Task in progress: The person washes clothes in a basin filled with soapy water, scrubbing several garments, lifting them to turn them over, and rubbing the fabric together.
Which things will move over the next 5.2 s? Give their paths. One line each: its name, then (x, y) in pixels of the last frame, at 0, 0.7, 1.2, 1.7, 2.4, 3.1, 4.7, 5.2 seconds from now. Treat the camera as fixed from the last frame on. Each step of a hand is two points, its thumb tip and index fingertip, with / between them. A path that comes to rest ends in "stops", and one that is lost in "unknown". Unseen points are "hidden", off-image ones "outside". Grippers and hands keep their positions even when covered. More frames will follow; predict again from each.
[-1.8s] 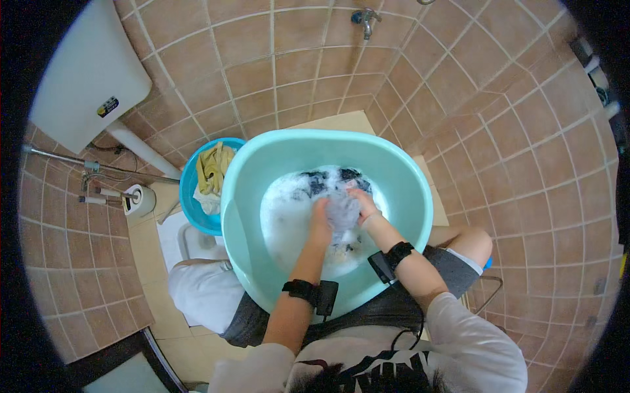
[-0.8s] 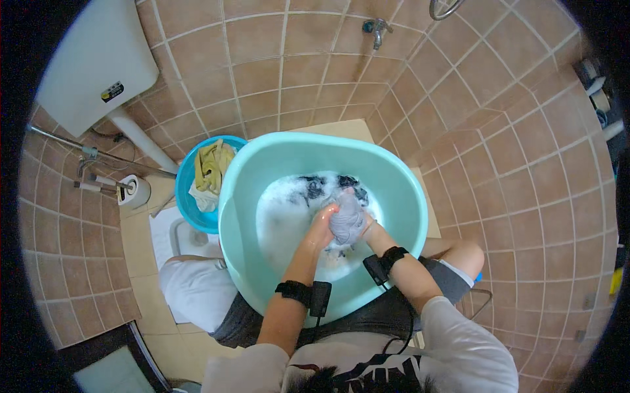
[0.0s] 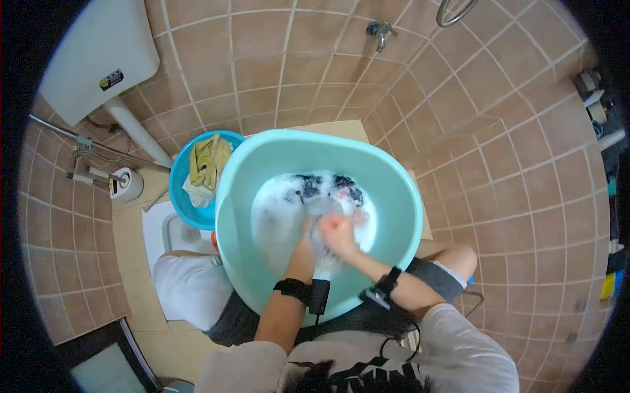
lavender-gray garment: (320, 234) (314, 233) (350, 217) (333, 198) (332, 188) (340, 214) (316, 222) (338, 215)
left hand: (327, 200)/(337, 198) (321, 206)/(334, 205) (333, 190)/(342, 195) (262, 175)/(260, 182) (341, 129)/(343, 135) (302, 218)/(298, 209) (329, 213)/(324, 208) (329, 213)/(329, 214)
right hand: (329, 210)/(333, 216) (316, 223)/(321, 218) (351, 190)/(353, 197) (453, 148)/(439, 156) (349, 182)/(340, 177) (386, 171)/(386, 172) (316, 221)/(318, 212) (348, 203)/(351, 195)

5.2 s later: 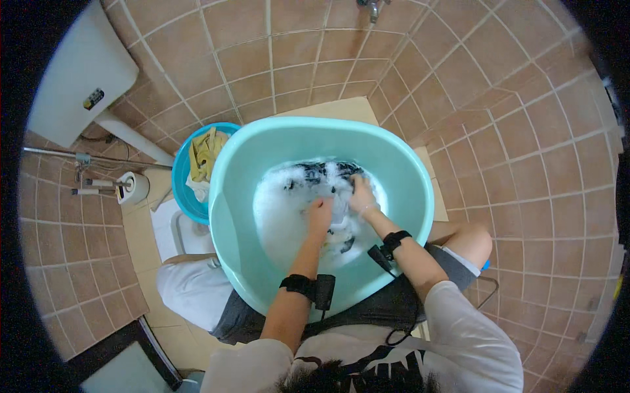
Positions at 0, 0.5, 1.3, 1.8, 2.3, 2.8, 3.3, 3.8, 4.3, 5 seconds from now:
lavender-gray garment: (340, 201) (319, 216) (318, 208) (306, 211) (313, 215) (312, 237) (339, 179) (358, 199) (334, 198) (276, 158)
left hand: (330, 200)/(330, 201) (307, 209)/(307, 212) (297, 206)/(304, 207) (305, 203)/(306, 197) (319, 209)/(312, 206) (312, 235)/(297, 221) (331, 193)/(320, 176) (355, 203)/(347, 173) (321, 181)/(340, 173) (316, 189)/(331, 178)
right hand: (350, 188)/(352, 179) (317, 212)/(318, 204) (321, 191)/(328, 180) (314, 208)/(312, 198) (307, 198)/(312, 189) (318, 213)/(320, 203) (355, 170)/(348, 168) (360, 179)/(350, 176) (334, 181)/(340, 181) (265, 120)/(278, 116)

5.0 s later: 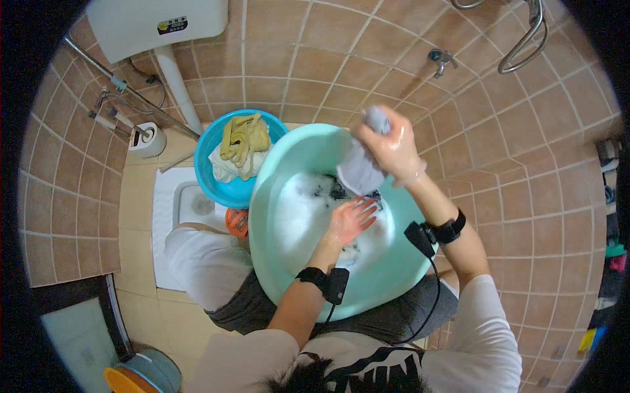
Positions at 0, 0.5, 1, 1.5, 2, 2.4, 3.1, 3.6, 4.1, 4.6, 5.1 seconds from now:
lavender-gray garment: (362, 160) (267, 151) stops
cream and yellow floral garment: (348, 253) (348, 253) (350, 244) (369, 165) (352, 189) stops
pale green and blue garment: hidden hidden hidden hidden (340, 245) (366, 226) (375, 226) (329, 229) (377, 221) (358, 223) (368, 209)
left hand: (351, 200)/(365, 195) (312, 228)/(315, 229) (319, 217)/(321, 219) (323, 219)/(323, 223) (318, 217)/(320, 221) (361, 216)/(361, 211) (377, 209)/(381, 210) (335, 207)/(346, 207) (371, 204)/(375, 206) (354, 203)/(354, 205) (363, 193)/(364, 199)
right hand: (361, 127)/(368, 127) (314, 160)/(314, 160) (355, 231)/(355, 228) (379, 164)/(371, 158) (346, 243)/(352, 238) (367, 225)/(365, 229) (376, 195)/(366, 198) (332, 233)/(336, 228) (376, 197)/(375, 198) (351, 219)/(359, 217) (389, 196)/(393, 200)

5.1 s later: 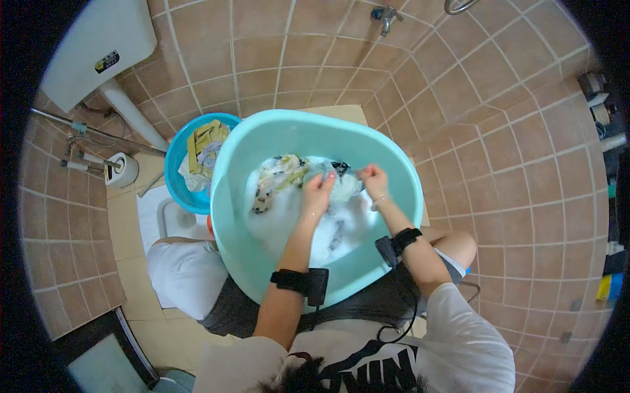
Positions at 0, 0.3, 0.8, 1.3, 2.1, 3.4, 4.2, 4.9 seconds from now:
pale green and blue garment: (342, 187) (343, 179) (340, 189) (335, 184) (336, 183) (336, 192) (327, 176) (358, 192)
left hand: (331, 171)/(334, 177) (273, 171)/(281, 170) (307, 168)/(300, 165) (348, 180)/(347, 180) (273, 161)/(264, 153) (329, 189)/(318, 175) (324, 172)/(333, 164) (354, 179)/(349, 180)
right hand: (363, 169)/(368, 172) (408, 169)/(413, 165) (412, 169)/(410, 161) (357, 180)/(350, 181) (397, 164)/(384, 166) (360, 193)/(350, 188) (322, 182)/(330, 165) (371, 165)/(374, 165)

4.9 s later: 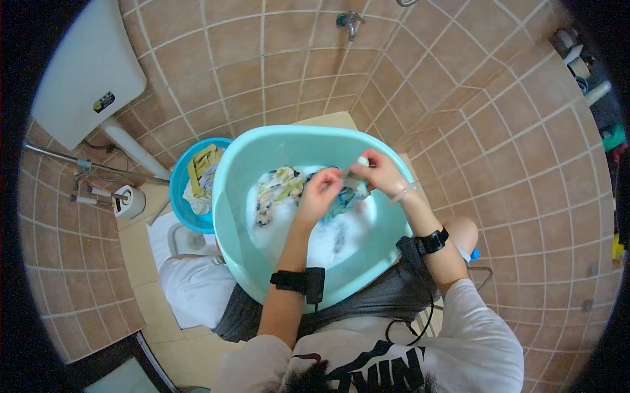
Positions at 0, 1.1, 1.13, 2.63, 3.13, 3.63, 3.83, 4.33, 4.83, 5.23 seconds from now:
pale green and blue garment: (345, 192) (333, 207) (334, 206) (317, 222) (299, 219) (311, 217) (312, 233) (305, 217) (311, 230) (303, 211)
left hand: (340, 180)/(336, 182) (344, 189)/(346, 186) (346, 188)/(345, 185) (301, 220)/(297, 221) (294, 226)/(297, 222) (303, 217)/(301, 219) (322, 239)/(306, 225) (296, 198)/(308, 197) (298, 226)/(299, 226) (296, 198)/(308, 197)
right hand: (353, 164)/(357, 164) (346, 191)/(329, 198) (351, 187)/(340, 191) (309, 237)/(308, 222) (283, 232)/(283, 225) (315, 208)/(326, 203) (316, 228)/(325, 216) (297, 229)/(298, 219) (323, 226)/(327, 222) (297, 226)/(299, 220)

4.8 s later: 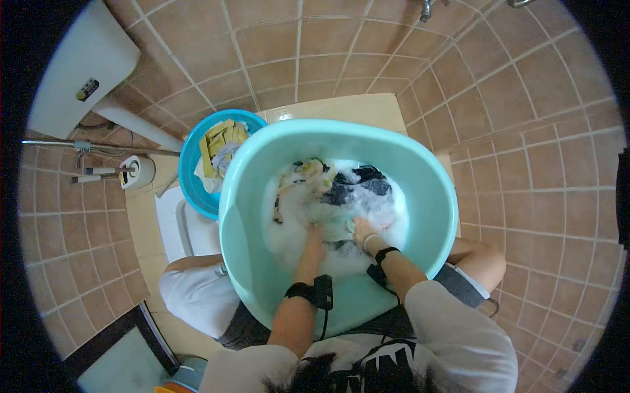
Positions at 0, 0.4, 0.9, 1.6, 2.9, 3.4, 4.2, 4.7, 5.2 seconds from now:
pale green and blue garment: (336, 226) (331, 219) (324, 215) (345, 207) (353, 223) (352, 204) (346, 203) (343, 207) (338, 215)
left hand: (322, 223)/(323, 220) (326, 203)/(339, 200) (323, 215)/(316, 214) (340, 197)/(350, 197) (343, 196)/(354, 192) (331, 187)/(322, 187) (338, 207)/(321, 204) (338, 203)/(329, 194) (336, 209)/(329, 206)
right hand: (349, 223)/(353, 218) (322, 239)/(325, 229) (342, 200)/(351, 201) (331, 220)/(337, 216) (355, 201)/(357, 202) (363, 194)/(361, 184) (368, 183)/(376, 179) (354, 203)/(354, 203) (341, 196)/(346, 192)

